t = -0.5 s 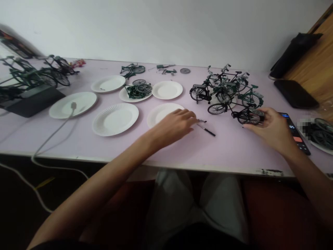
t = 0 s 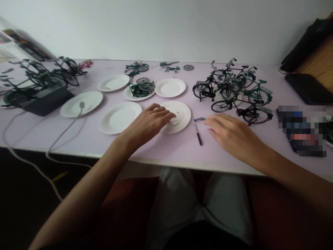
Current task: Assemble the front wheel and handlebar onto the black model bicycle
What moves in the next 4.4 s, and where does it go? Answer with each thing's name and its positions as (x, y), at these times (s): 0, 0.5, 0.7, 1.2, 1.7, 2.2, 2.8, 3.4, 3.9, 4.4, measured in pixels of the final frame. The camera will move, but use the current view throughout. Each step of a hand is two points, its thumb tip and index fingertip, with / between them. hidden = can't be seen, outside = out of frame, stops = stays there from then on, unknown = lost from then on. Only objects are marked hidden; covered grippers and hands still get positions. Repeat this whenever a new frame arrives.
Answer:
silver model handlebar with black grips: (200, 119) (203, 116) (208, 128) (208, 131) stops
left hand: (167, 119)/(174, 121) (175, 121)/(180, 125) (184, 123)/(184, 126) (187, 126)/(188, 129) (192, 128)/(194, 130) (206, 126)/(207, 127) (207, 137)/(209, 130) (203, 139)/(202, 133) (204, 137)/(202, 133) (205, 135)/(202, 133)
right hand: (215, 129)/(207, 128) (213, 120)/(202, 118) (211, 125)/(206, 126) (213, 130)/(209, 134) (212, 134)/(214, 136) (213, 132)/(207, 127) (218, 138)/(218, 134) (217, 139)/(217, 137) (216, 140)/(216, 136) (217, 137)/(218, 136)

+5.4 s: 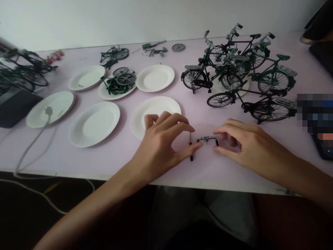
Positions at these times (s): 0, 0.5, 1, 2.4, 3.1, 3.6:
left hand: (198, 142)/(193, 134) (163, 112)/(168, 112) (174, 109)/(179, 108) (210, 121)/(208, 128) (209, 120)/(211, 129) (215, 146)/(205, 129)
right hand: (219, 146)/(218, 140) (222, 137)/(220, 137) (215, 129)/(208, 130) (209, 122)/(232, 121) (211, 122)/(234, 118) (218, 129)/(238, 134)

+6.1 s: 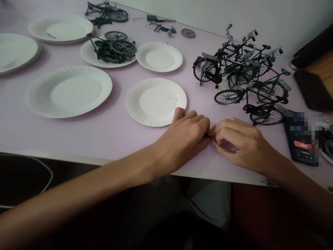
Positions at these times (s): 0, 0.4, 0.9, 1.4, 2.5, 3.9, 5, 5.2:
silver model handlebar with black grips: (210, 135) (209, 130) (215, 128) (199, 124) (184, 126) (183, 136) stops
left hand: (205, 137)/(203, 136) (206, 132)/(204, 131) (216, 129)/(212, 128) (198, 124)/(196, 127) (182, 130)/(179, 131) (184, 138)/(182, 139) stops
right hand: (217, 140)/(222, 151) (216, 137)/(218, 131) (216, 128)/(216, 125) (200, 127)/(200, 123) (200, 129)/(198, 128) (199, 141)/(192, 140) (200, 142)/(193, 144) (199, 142)/(193, 145)

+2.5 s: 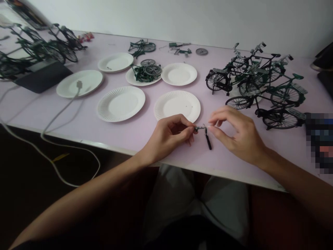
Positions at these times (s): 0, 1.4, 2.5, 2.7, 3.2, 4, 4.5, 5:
silver model handlebar with black grips: (198, 128) (198, 136) stops
small black-handled screwdriver: (208, 140) (211, 137) (212, 139) (213, 140) (212, 138) (209, 135) (211, 131) (212, 130)
left hand: (197, 130)/(195, 132) (198, 138)/(197, 138) (199, 136)/(197, 138) (199, 137)/(197, 138) (198, 136)/(197, 138) (200, 137)/(199, 138) (201, 137)/(200, 138) (201, 134)/(200, 136)
right hand: (212, 130)/(210, 129) (211, 139)/(205, 136) (211, 140)/(206, 140) (211, 140)/(206, 140) (211, 139)/(203, 140) (203, 136)/(202, 137) (202, 135)/(204, 135) (206, 132)/(197, 127)

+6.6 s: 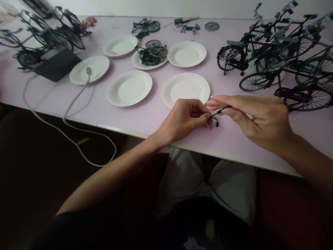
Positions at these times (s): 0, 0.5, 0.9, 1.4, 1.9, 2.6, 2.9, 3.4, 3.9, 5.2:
silver model handlebar with black grips: (211, 117) (212, 113) (216, 114) (213, 112) (208, 104) (209, 107) (209, 107) (209, 108) (211, 113) (208, 106)
small black-handled screwdriver: (223, 110) (243, 97) (235, 114) (240, 112) (236, 106) (233, 107) (233, 106) (232, 108) (226, 116) (234, 99)
left hand: (213, 116)/(213, 117) (214, 112)/(211, 113) (217, 115)/(217, 111) (220, 119)/(217, 110) (215, 109)/(213, 102) (216, 113)/(216, 105) (217, 113)/(215, 107) (217, 114)/(214, 108) (216, 117)/(217, 112) (215, 112)/(213, 106)
right hand: (222, 113)/(209, 104) (241, 93)/(234, 96) (223, 118)/(218, 120) (226, 109)/(218, 118) (245, 106)/(235, 107) (243, 107)/(231, 109) (241, 107)/(229, 109) (238, 108)/(228, 110) (228, 121)/(224, 120) (235, 103)/(233, 107)

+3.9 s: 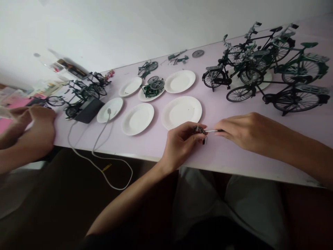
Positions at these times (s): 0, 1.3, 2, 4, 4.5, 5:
black model bicycle: (274, 94) (274, 94) (274, 94) (270, 110) (253, 93) (253, 95)
silver model handlebar with black grips: (200, 131) (196, 126) (243, 81) hidden (310, 30) (295, 68)
small black-handled screwdriver: (217, 131) (223, 112) stops
left hand: (206, 134)/(206, 129) (203, 129)/(201, 125) (236, 85)/(245, 76) (245, 108)/(249, 108) (252, 77)/(246, 82) (258, 92)/(252, 81)
right hand: (217, 136)/(216, 134) (224, 117)/(225, 120) (246, 88)/(242, 77) unknown

